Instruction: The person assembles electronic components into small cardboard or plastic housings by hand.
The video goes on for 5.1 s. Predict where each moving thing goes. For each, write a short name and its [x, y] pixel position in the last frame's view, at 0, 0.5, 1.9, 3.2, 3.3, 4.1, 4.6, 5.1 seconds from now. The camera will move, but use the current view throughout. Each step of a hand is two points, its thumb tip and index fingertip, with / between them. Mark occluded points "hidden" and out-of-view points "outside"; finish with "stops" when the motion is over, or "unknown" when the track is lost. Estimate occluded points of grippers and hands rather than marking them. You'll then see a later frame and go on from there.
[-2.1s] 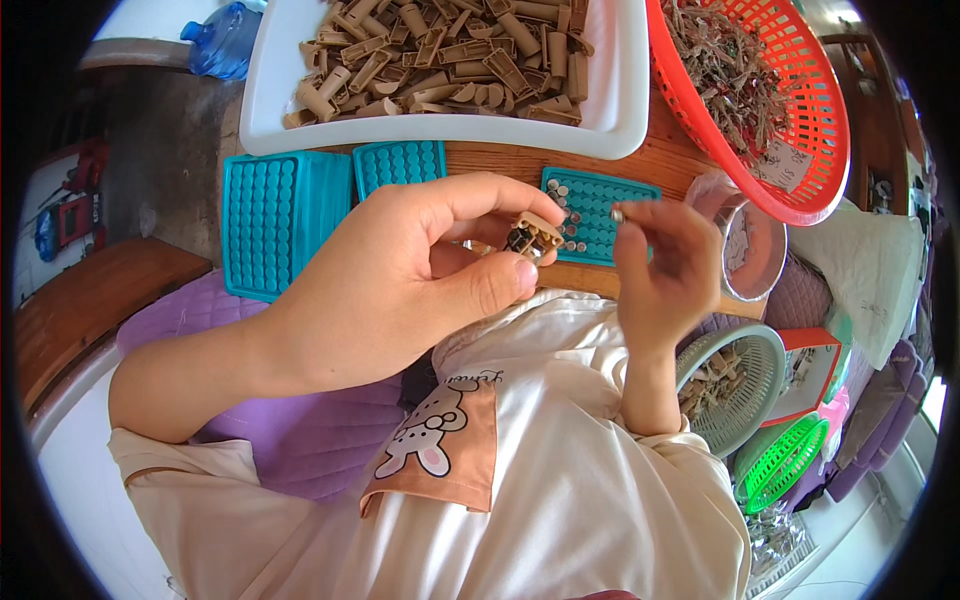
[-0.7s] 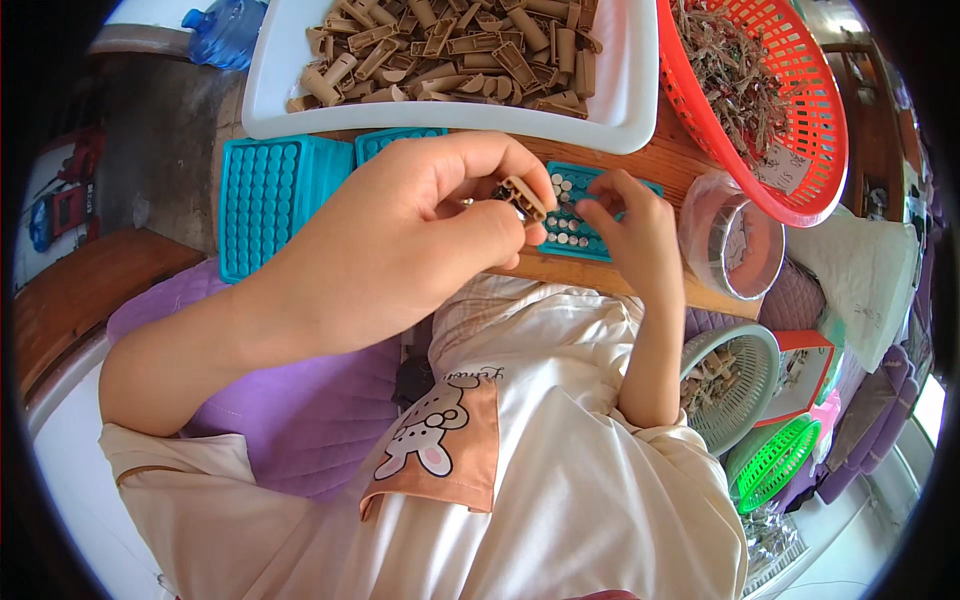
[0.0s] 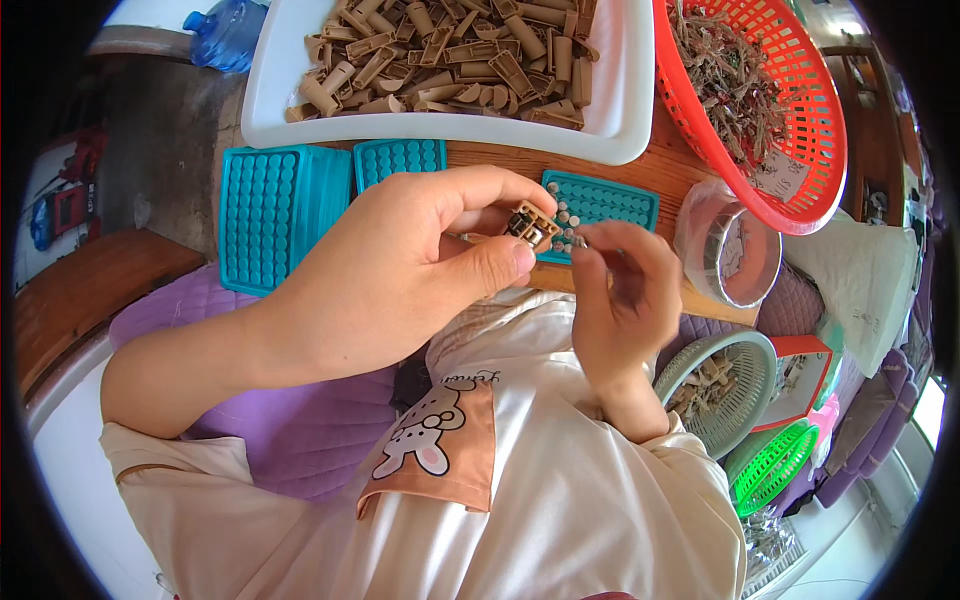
tan housing half with LED circuit: [531, 226] [542, 257] [523, 324] [547, 257] [521, 234] [502, 126] [521, 128] [526, 145]
tan plastic housing cover: hidden hidden hidden [551, 32] [605, 75] [552, 158] [562, 154] [555, 159]
silver button battery: [578, 242] [567, 270] hidden hidden hidden hidden hidden hidden
left hand: [537, 259]/[546, 217] [519, 286]/[542, 230] [502, 345]/[532, 320] [536, 277]/[574, 252] [519, 215]/[562, 197] [515, 169]/[523, 92] [524, 175]/[536, 89] [538, 213]/[544, 109]
right hand: [581, 246]/[602, 227] [549, 274]/[604, 275] [527, 75]/[522, 61] [571, 27]/outside [626, 75]/[624, 47] [524, 208]/[528, 160] [510, 210]/[535, 166] [498, 214]/[521, 173]

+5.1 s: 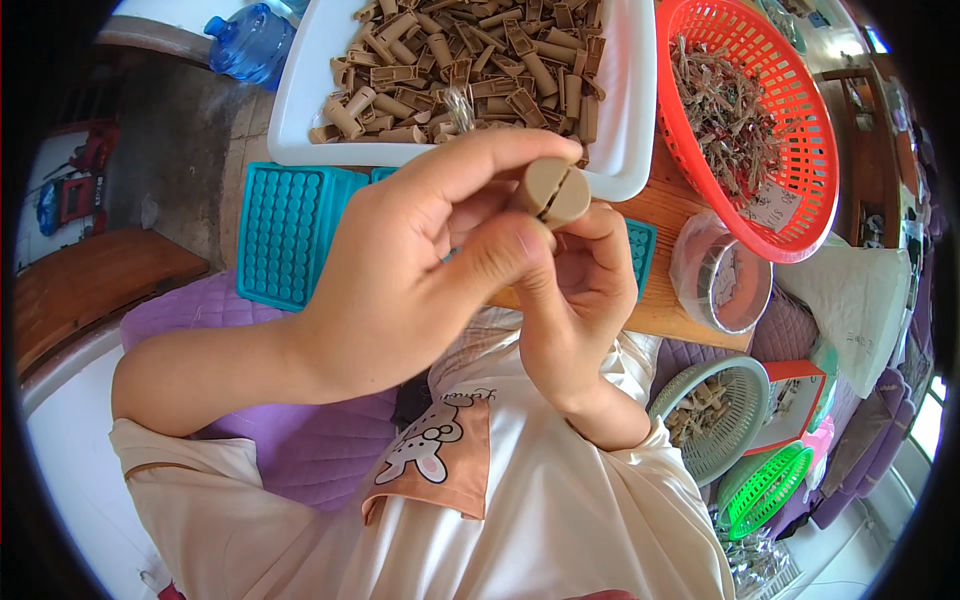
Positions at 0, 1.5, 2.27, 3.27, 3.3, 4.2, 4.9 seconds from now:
tan housing half with LED circuit: [542, 186] [515, 245] [525, 266] [524, 278] [523, 279] [523, 308] hidden
tan plastic housing cover: [566, 199] [526, 250] [535, 271] [534, 283] [533, 284] [532, 314] hidden
small clear plastic tab: hidden hidden [571, 260] [565, 266] [565, 267] [558, 292] hidden
left hand: [553, 247]/[559, 156] [531, 236]/[540, 207] [541, 225]/[537, 236] [547, 242]/[543, 249] [548, 247]/[543, 252] [556, 296]/[547, 292] [565, 284]/[561, 264]
right hand: [514, 244]/[534, 209] [719, 252]/[723, 250] [586, 277]/[605, 264] [575, 278]/[589, 265] [574, 279]/[588, 268] [545, 317]/[568, 293] [748, 436]/[754, 396]

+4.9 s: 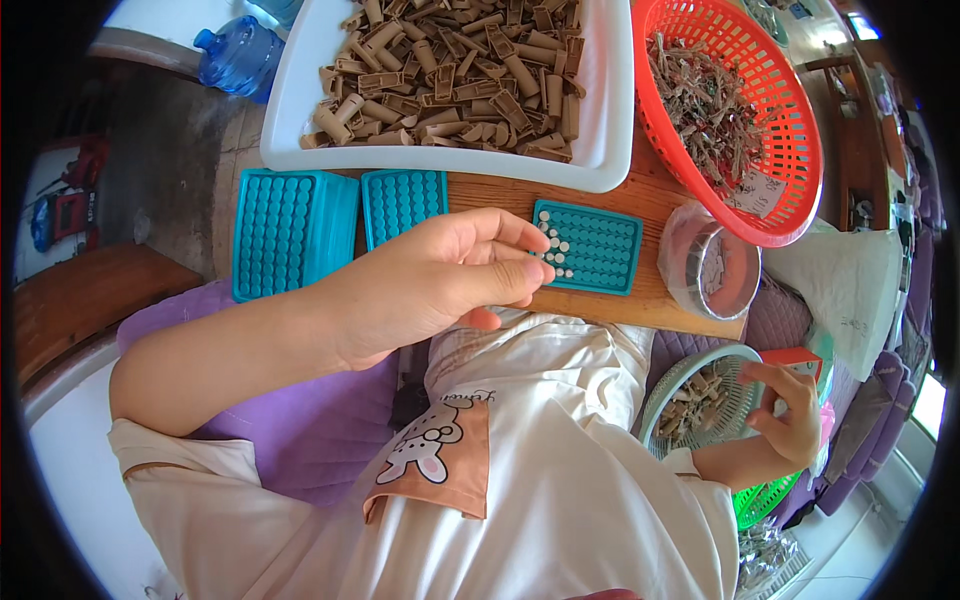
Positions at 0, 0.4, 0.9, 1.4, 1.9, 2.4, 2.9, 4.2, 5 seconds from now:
tan plastic housing half: hidden hidden [498, 88] [445, 219] [445, 230] [511, 221] [529, 193] [489, 154] [487, 143]
LED circuit with wire bundle: hidden hidden hidden hidden hidden [817, 120] [592, 210] [487, 155] [481, 136]
left hand: [555, 267]/[551, 252] [541, 276]/[542, 261] [470, 128]/[480, 125] [454, 137]/[494, 168] [454, 160]/[502, 196] [523, 201]/[538, 177] [551, 258]/[546, 150] [486, 133]/[509, 96] [456, 95]/[500, 77]
right hand: [746, 419]/[749, 379] [541, 130]/[528, 122] [531, 156]/[507, 132] [701, 33]/[682, 34] [657, 42]/[661, 39] [865, 97]/[840, 68] [602, 229]/[610, 198] [518, 220]/[543, 192] [516, 207]/[544, 127]

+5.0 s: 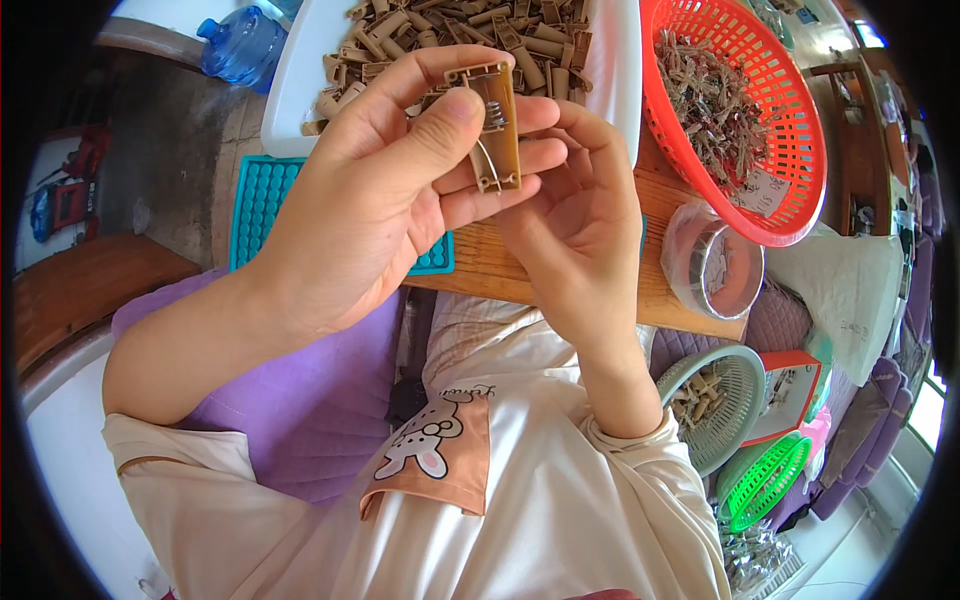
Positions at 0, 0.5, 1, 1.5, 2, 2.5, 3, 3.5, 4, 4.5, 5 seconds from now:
tan plastic housing half: [489, 127] [523, 156] [508, 208] [520, 232] [511, 246] [526, 216] [529, 222] [534, 242] [536, 241] [525, 228] [522, 222]
LED circuit with wire bundle: [483, 120] [513, 162] [508, 183] [523, 210] [520, 226] [519, 214] [517, 218] [521, 241] [529, 239] [517, 224] [512, 218]
silver button battery: hidden hidden hidden [583, 237] [529, 246] hidden hidden hidden hidden hidden hidden
silver button battery: hidden hidden hidden hidden hidden hidden hidden hidden [580, 246] [528, 235] [523, 231]
left hand: [458, 77]/[503, 63] [523, 183]/[531, 125] [522, 194]/[540, 173] [536, 227]/[544, 192] [538, 245]/[547, 221] [532, 241]/[547, 211] [525, 239]/[551, 217] [528, 261]/[547, 244] [534, 265]/[548, 233] [525, 248]/[542, 228] [523, 237]/[542, 231]
right hand: [518, 196]/[547, 114] [506, 196]/[513, 137] [574, 241]/[573, 221] [575, 239]/[588, 224] [535, 248]/[546, 233] [554, 245]/[562, 227] [566, 230]/[575, 217] [575, 224]/[585, 218] [578, 250]/[591, 234] [564, 257]/[575, 236] [575, 239]/[591, 236]

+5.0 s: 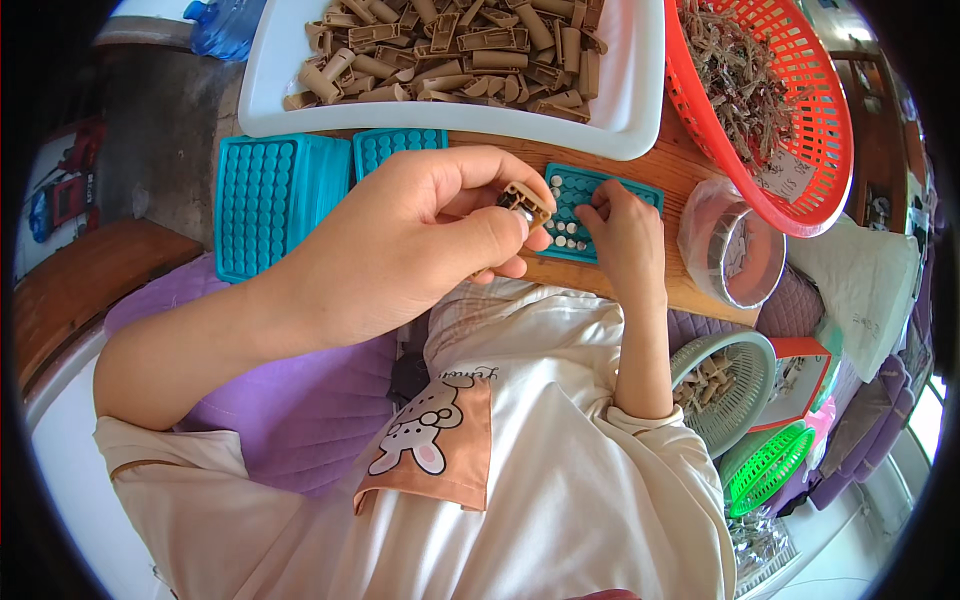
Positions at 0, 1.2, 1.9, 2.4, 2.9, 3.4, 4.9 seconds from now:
tan plastic housing half: [523, 204] [539, 231] [527, 241] [545, 302] [548, 309] [544, 292] [525, 98]
LED circuit with wire bundle: [511, 199] [537, 232] [530, 244] [552, 300] [549, 305] [548, 290] [401, 13]
tan plastic housing cover: hidden hidden hidden hidden hidden outside [570, 108]
left hand: [525, 223]/[548, 214] [540, 268]/[550, 217] [522, 278]/[526, 225] [534, 334]/[554, 301] [557, 340]/[562, 310] [557, 332]/[575, 286] [537, 173]/[545, 44]
right hand: [585, 213]/[602, 209] [539, 241]/[582, 226] [522, 271]/[558, 239] [611, 360]/[524, 189] [411, 23]/[429, 6] outside [505, 175]/[543, 126]

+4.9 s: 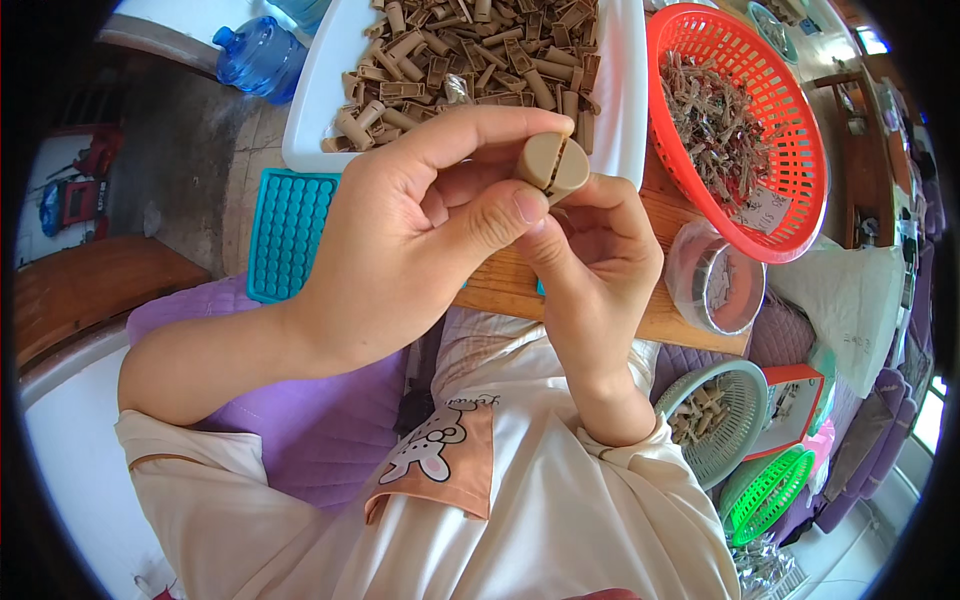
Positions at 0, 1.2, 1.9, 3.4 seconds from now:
tan plastic housing half: [540, 162] [548, 329] [557, 313] [532, 263]
LED circuit with wire bundle: [458, 93] [573, 247] hidden [521, 320]
tan plastic housing cover: [570, 169] [554, 336] [568, 323] [543, 268]
left hand: [550, 213]/[555, 123] [547, 383]/[511, 293] [558, 415]/[579, 306] [552, 230]/[547, 264]
right hand: [524, 217]/[550, 182] [555, 328]/[581, 323] [554, 375]/[523, 356] [735, 281]/[730, 267]

